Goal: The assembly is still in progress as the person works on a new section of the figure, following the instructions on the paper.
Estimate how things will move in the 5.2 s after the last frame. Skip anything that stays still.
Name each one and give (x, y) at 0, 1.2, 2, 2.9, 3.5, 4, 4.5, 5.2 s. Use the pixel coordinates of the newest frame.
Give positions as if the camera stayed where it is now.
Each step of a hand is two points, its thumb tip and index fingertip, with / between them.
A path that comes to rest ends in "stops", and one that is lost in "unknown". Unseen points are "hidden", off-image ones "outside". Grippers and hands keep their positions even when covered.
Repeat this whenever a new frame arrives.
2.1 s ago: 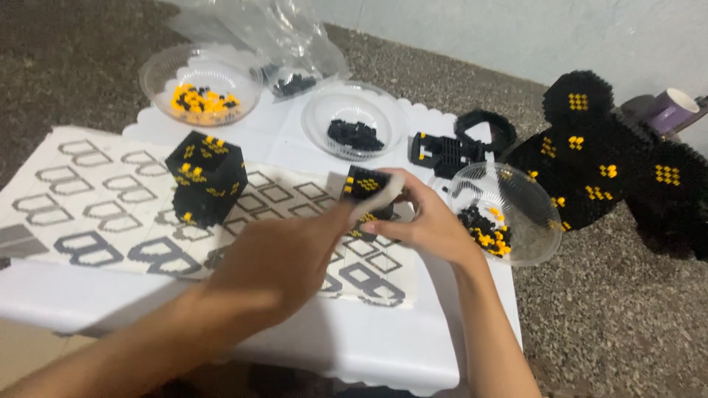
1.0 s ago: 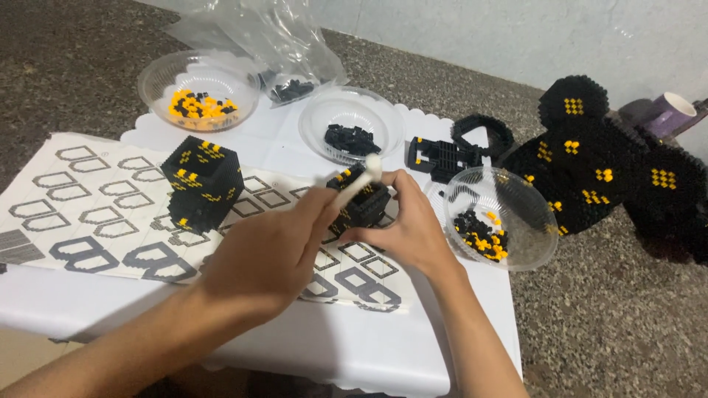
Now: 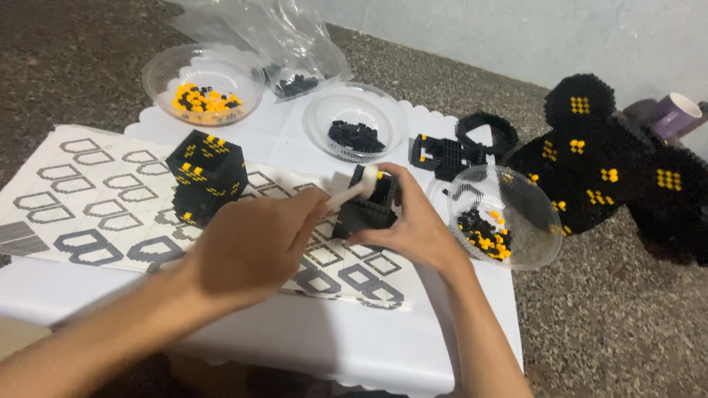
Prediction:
black and yellow brick leg: (366, 205) (366, 211) (367, 218) (367, 217) (365, 215) (363, 212) (353, 205) (331, 201)
small white plastic hammer: (350, 193) (362, 209) (361, 180) (363, 195) (354, 200) (383, 216) (322, 164) (318, 208)
left hand: (323, 212)/(314, 211) (320, 231)/(321, 227) (327, 206)/(328, 210) (331, 218)/(355, 195) (303, 234)/(337, 200) (337, 249)/(370, 209) (333, 189)/(333, 200) (304, 227)/(282, 258)
right hand: (349, 241)/(373, 167) (357, 232)/(364, 165) (347, 240)/(367, 182) (347, 239)/(367, 190) (347, 238)/(366, 178) (353, 237)/(367, 177) (319, 236)/(367, 178) (326, 232)/(350, 178)

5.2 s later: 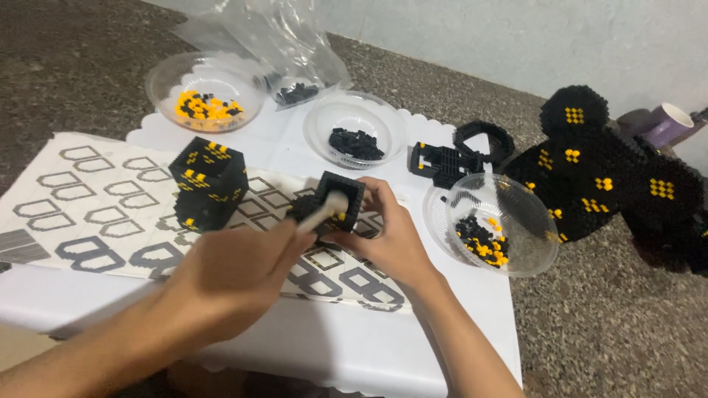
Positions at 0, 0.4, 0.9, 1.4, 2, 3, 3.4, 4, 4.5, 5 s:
black and yellow brick leg: (330, 208) (332, 206) (332, 206) (360, 201) (364, 190) (365, 186) (363, 184) (363, 185) (365, 185) (364, 191)
small white plastic hammer: (317, 216) (319, 217) (299, 192) (281, 212) (261, 229) hidden hidden hidden hidden hidden
left hand: (303, 233)/(281, 263) (315, 234)/(293, 271) (303, 182)/(282, 237) (269, 219)/(263, 219) (335, 152)/(344, 142) (351, 210)/(356, 151) (351, 205)/(351, 152) (346, 186)/(345, 152) (342, 188)/(349, 157) (346, 195)/(356, 157)
right hand: (324, 238)/(348, 185) (327, 239)/(350, 182) (332, 238)/(349, 181) (366, 213)/(373, 176) (362, 192)/(377, 166) (337, 213)/(389, 149) (339, 212)/(377, 151) (347, 205)/(372, 161) (360, 198)/(383, 155) (361, 199)/(384, 151)

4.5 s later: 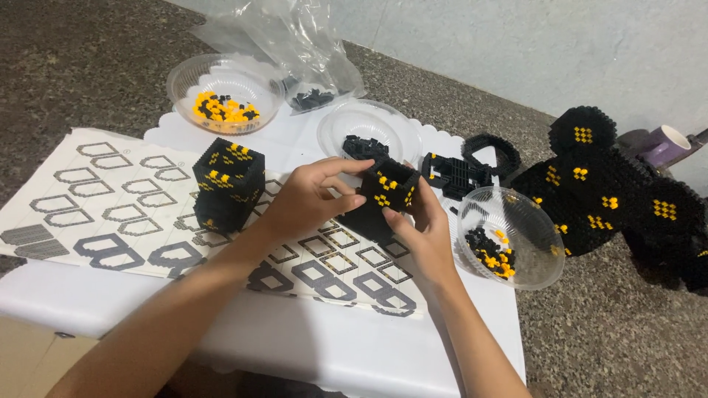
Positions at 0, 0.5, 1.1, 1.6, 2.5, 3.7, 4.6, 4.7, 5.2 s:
black and yellow brick leg: (383, 199) (383, 206) (384, 210) (377, 213) (370, 221) (368, 216) (370, 217) (370, 217) (368, 211)
left hand: (360, 201)/(367, 170) (366, 209)/(377, 171) (375, 219)/(382, 179) (382, 220)/(382, 184) (371, 227)/(373, 182) (369, 218)/(365, 170) (366, 218)/(362, 176) (367, 219)/(362, 179) (367, 205)/(370, 161)
right hand: (379, 212)/(402, 169) (380, 213)/(403, 165) (392, 219)/(403, 168) (398, 225)/(398, 168) (409, 197)/(404, 172) (417, 195)/(408, 174) (417, 194)/(408, 170) (418, 193)/(406, 169) (423, 191)/(406, 168)

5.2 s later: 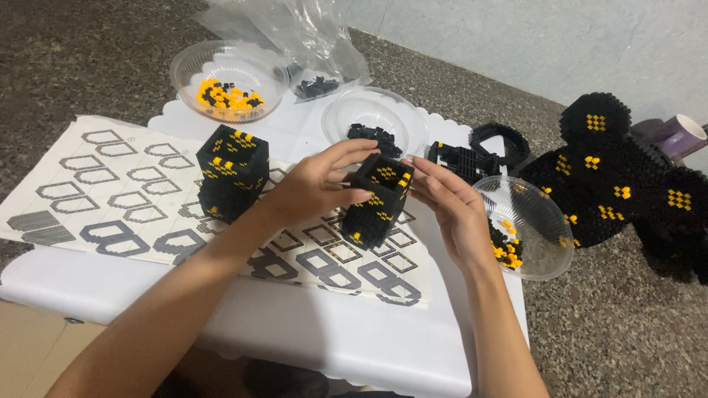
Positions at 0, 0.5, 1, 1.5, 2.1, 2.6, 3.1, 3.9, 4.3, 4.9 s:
left hand: (374, 195)/(378, 150) (371, 180)/(376, 150) (372, 173)/(378, 143) (364, 180)/(370, 151) (359, 173)/(367, 150) (364, 165)/(372, 146) (368, 169)/(372, 145) (358, 157)/(368, 144) (356, 154)/(367, 139) (359, 165)/(368, 146)
right hand: (431, 181)/(415, 158) (428, 187)/(417, 156) (425, 188)/(417, 155) (424, 187)/(417, 155) (417, 194)/(415, 155) (412, 198)/(412, 157) (401, 211)/(406, 156) (405, 210)/(406, 155) (399, 215)/(406, 155) (399, 214)/(409, 154)

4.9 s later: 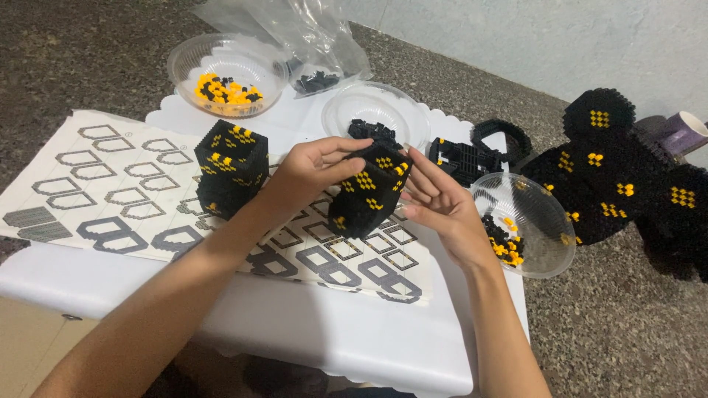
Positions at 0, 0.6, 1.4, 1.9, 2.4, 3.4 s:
left hand: (361, 162)/(369, 142) (378, 197)/(371, 155) (381, 185)/(374, 152) (375, 176)/(381, 150) (361, 160)/(385, 147) (377, 210)/(374, 162)
right hand: (400, 211)/(411, 150) (385, 216)/(402, 148) (392, 214)/(411, 152) (391, 208)/(411, 154) (392, 210)/(407, 164) (410, 188)/(419, 158)

